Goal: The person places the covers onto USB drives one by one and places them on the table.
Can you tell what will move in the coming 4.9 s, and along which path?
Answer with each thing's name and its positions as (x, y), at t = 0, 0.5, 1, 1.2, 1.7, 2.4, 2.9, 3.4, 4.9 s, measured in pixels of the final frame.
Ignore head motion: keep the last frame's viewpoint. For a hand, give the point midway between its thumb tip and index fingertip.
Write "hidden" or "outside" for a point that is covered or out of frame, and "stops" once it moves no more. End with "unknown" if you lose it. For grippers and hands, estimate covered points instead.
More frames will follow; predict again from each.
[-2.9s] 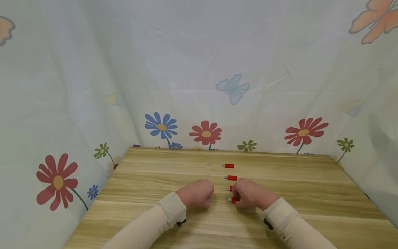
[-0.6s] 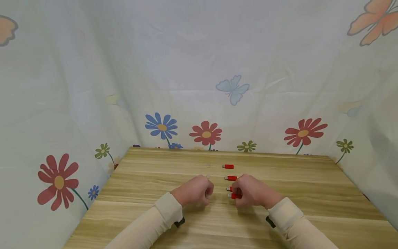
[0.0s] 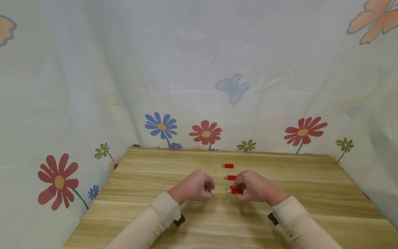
clear plastic USB cover: (213, 192) (215, 188) (217, 187) (218, 188) (220, 188) (222, 189) (222, 189) (223, 190) (227, 194)
left hand: (216, 192) (218, 189) (219, 188) (220, 189) (222, 189) (224, 190) (225, 190) (226, 190) (229, 193)

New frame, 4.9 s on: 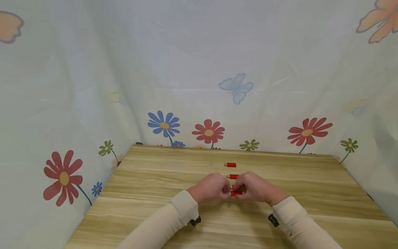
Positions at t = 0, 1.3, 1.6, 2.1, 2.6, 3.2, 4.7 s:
red USB drive: (235, 193) (238, 201) stops
clear plastic USB cover: (229, 193) (233, 201) stops
left hand: (231, 192) (235, 199) (235, 200) (235, 200) (226, 187) (213, 183) (212, 186)
right hand: (236, 193) (239, 199) (239, 199) (239, 199) (239, 189) (238, 185) (239, 188)

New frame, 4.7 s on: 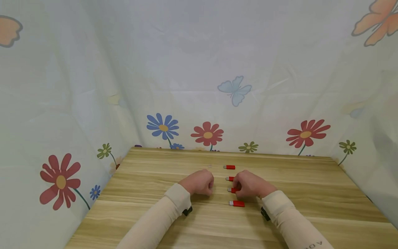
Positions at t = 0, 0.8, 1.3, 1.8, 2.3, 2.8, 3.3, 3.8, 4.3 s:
red USB drive: (234, 190) (237, 189) (236, 186) (235, 182) stops
clear plastic USB cover: hidden hidden hidden (212, 182) (214, 180) (215, 180) (216, 181) (221, 182) (223, 183)
left hand: (211, 188) (211, 189) (211, 186) (214, 182) (217, 180) (218, 180) (219, 182) (224, 182) (226, 182)

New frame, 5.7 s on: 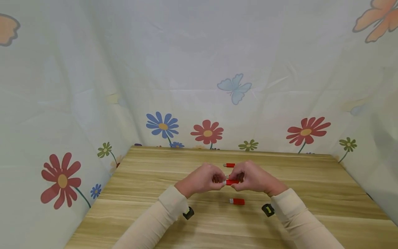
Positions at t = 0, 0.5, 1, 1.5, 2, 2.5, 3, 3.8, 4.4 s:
red USB drive: (231, 183) (230, 183) (231, 181) (234, 184) (235, 189) stops
clear plastic USB cover: (225, 183) (224, 183) (225, 181) (228, 184) (230, 189) stops
left hand: (227, 183) (227, 183) (228, 181) (230, 184) (232, 189) (233, 189) (233, 190) (224, 177) (209, 172)
right hand: (232, 183) (232, 184) (232, 182) (235, 184) (237, 188) (238, 189) (238, 189) (237, 180) (234, 175)

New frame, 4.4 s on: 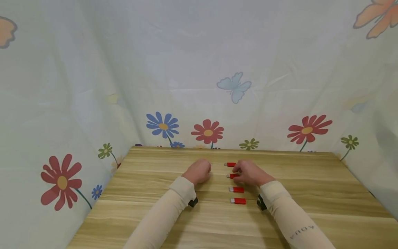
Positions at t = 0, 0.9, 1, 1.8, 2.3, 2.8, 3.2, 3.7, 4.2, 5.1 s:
clear plastic USB cover: hidden hidden (211, 176) (210, 175) (212, 177) (212, 178) (215, 177) (216, 177) (218, 177) (223, 179)
left hand: (210, 172) (211, 175) (211, 175) (212, 176) (214, 178) (214, 177) (216, 178) (219, 178) (220, 178) (224, 179)

